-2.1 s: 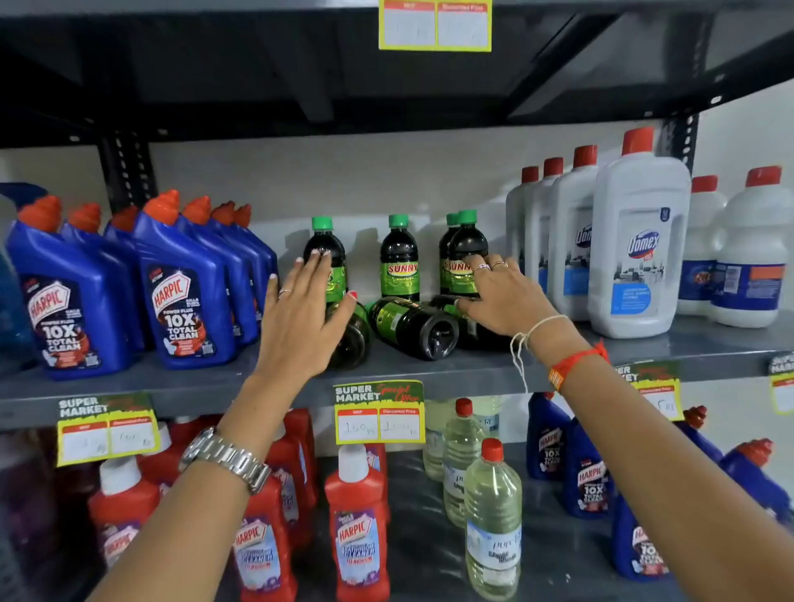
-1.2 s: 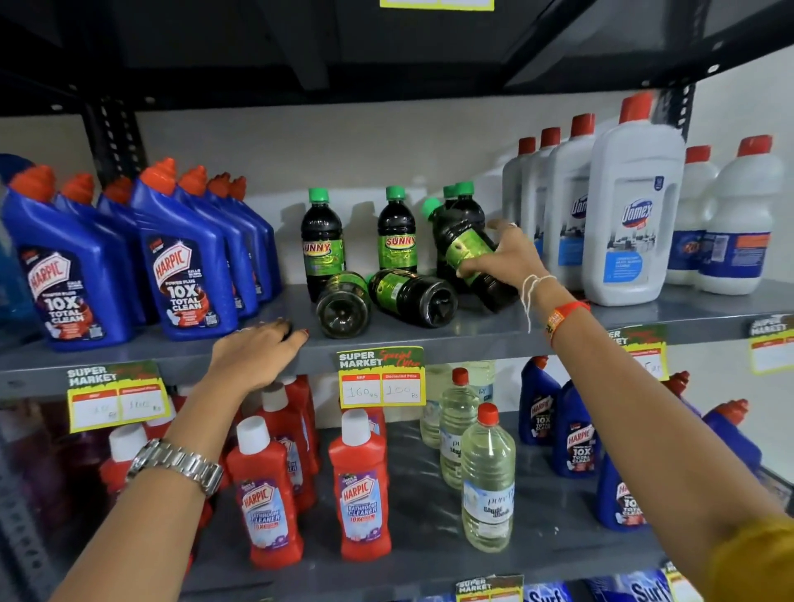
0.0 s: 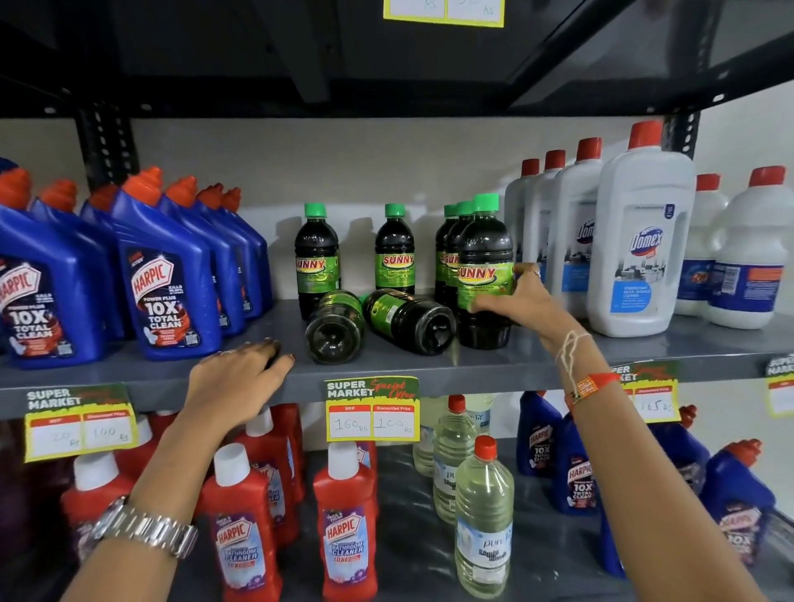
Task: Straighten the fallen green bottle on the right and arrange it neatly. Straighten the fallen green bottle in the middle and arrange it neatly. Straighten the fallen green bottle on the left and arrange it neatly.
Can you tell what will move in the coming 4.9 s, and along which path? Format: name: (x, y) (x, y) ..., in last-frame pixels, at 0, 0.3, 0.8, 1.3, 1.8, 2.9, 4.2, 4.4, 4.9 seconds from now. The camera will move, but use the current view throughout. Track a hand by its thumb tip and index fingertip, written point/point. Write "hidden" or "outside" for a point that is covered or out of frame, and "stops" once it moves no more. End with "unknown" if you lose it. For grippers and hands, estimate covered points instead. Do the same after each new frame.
dark green Sunny bottle: (407, 319) (407, 319) (407, 319) (401, 319) (393, 277) (402, 276) stops
dark green Sunny bottle: (336, 326) (336, 326) (336, 326) (336, 326) (336, 326) (336, 326) (337, 331) (341, 335) (311, 260)
left hand: (281, 355)/(284, 340) (281, 357)/(286, 337) (280, 358)/(283, 342) (284, 351)/(275, 354) (284, 354)/(276, 357) (284, 352)/(278, 346) (262, 364)/(267, 369) (262, 363)/(269, 366) (264, 363)/(272, 364)
right hand: (460, 306)/(492, 283) (459, 296)/(504, 278) (473, 291)/(519, 264) (378, 315)/(400, 288) (367, 281)/(408, 252) (392, 299)/(416, 266) (307, 308)/(321, 303) (305, 304)/(334, 299) (286, 261)/(327, 210)

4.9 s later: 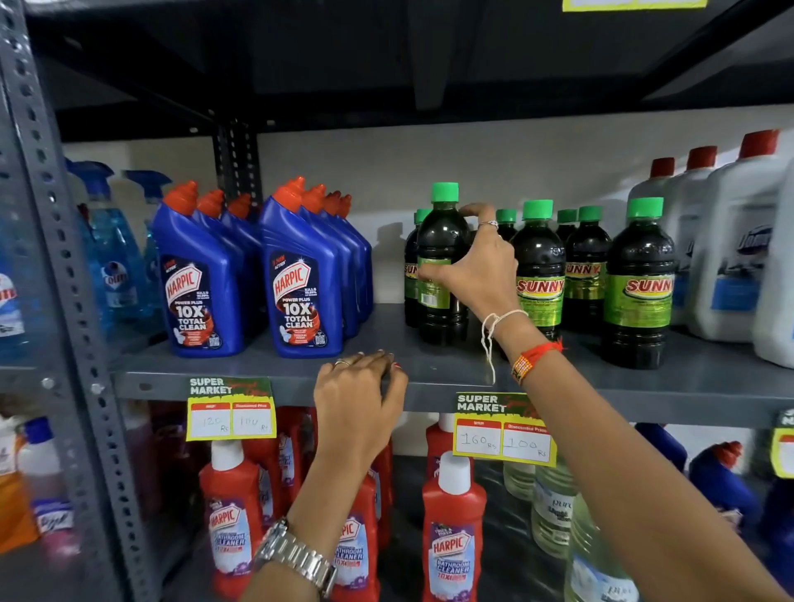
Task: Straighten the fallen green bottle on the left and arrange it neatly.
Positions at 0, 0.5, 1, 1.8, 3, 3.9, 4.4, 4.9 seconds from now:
dark green Sunny bottle: (537, 281) (537, 281) (537, 281) (537, 281) (520, 283) stops
dark green Sunny bottle: (443, 267) (434, 284) (427, 284) (436, 283) stops
left hand: (392, 368)/(393, 369) (393, 367)/(393, 368) (392, 368)/(393, 368) (395, 366)/(394, 364) (449, 347)/(431, 315) (437, 365)/(388, 360) stops
right hand: (417, 267)/(458, 216) (409, 308)/(469, 255) (393, 314)/(435, 287) (422, 312)/(459, 276) (504, 340)/(542, 309) (607, 342)/(675, 311) (597, 342)/(661, 312) (553, 306)/(616, 273)

